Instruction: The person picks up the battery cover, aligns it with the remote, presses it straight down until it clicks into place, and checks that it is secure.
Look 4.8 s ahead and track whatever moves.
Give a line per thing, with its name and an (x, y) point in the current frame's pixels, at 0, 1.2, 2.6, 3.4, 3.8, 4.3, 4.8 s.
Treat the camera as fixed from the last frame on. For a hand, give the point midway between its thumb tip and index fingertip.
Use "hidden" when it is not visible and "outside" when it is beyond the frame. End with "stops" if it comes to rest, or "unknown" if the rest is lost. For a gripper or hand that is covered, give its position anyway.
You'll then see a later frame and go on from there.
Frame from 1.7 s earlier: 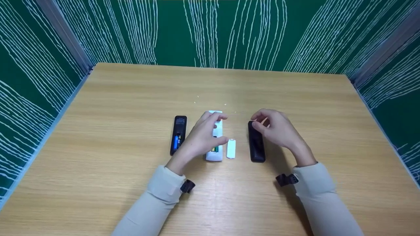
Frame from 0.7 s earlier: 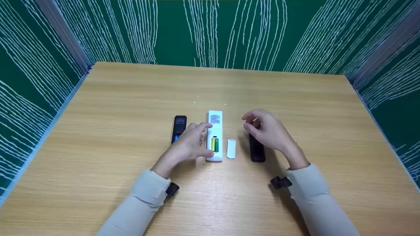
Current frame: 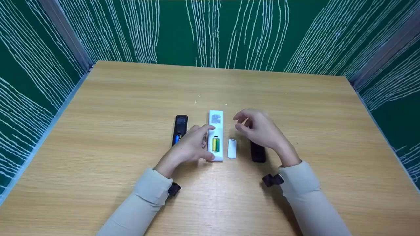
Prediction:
right hand: (244, 122) (243, 124) (241, 137) stops

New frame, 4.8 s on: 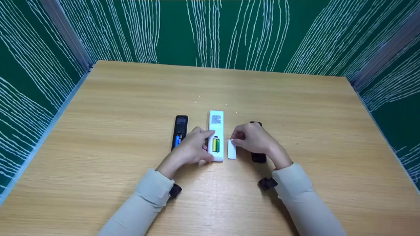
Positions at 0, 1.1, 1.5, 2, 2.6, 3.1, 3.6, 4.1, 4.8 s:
white battery cover: (232, 149) (230, 146) (228, 143) (223, 139) (217, 141) stops
right hand: (241, 140) (239, 137) (237, 132) (234, 129) (229, 131) (229, 132) stops

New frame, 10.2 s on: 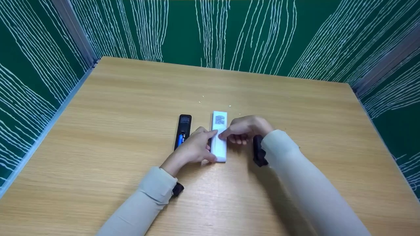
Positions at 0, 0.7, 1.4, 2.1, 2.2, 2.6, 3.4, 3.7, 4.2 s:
right hand: (235, 139) (233, 140) (232, 141) (232, 142) (232, 141) (231, 140) (233, 143) (233, 144) (233, 148)

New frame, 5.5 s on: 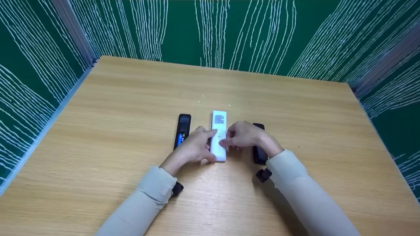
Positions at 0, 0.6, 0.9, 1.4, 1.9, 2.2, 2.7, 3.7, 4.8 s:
left hand: (225, 142) (225, 142) (225, 142) (225, 143) (225, 142) (225, 143) (225, 143) (209, 128) (189, 135)
right hand: (233, 143) (233, 140) (233, 141) (233, 146) (234, 147) (234, 145) (233, 141) (232, 130) (210, 124)

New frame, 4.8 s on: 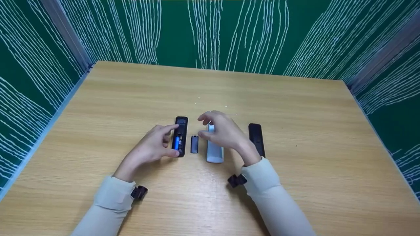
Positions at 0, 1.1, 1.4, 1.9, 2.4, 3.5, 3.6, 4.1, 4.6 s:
right hand: (207, 125) (205, 127) (205, 127) (205, 128) (205, 129) (202, 135) (202, 136) stops

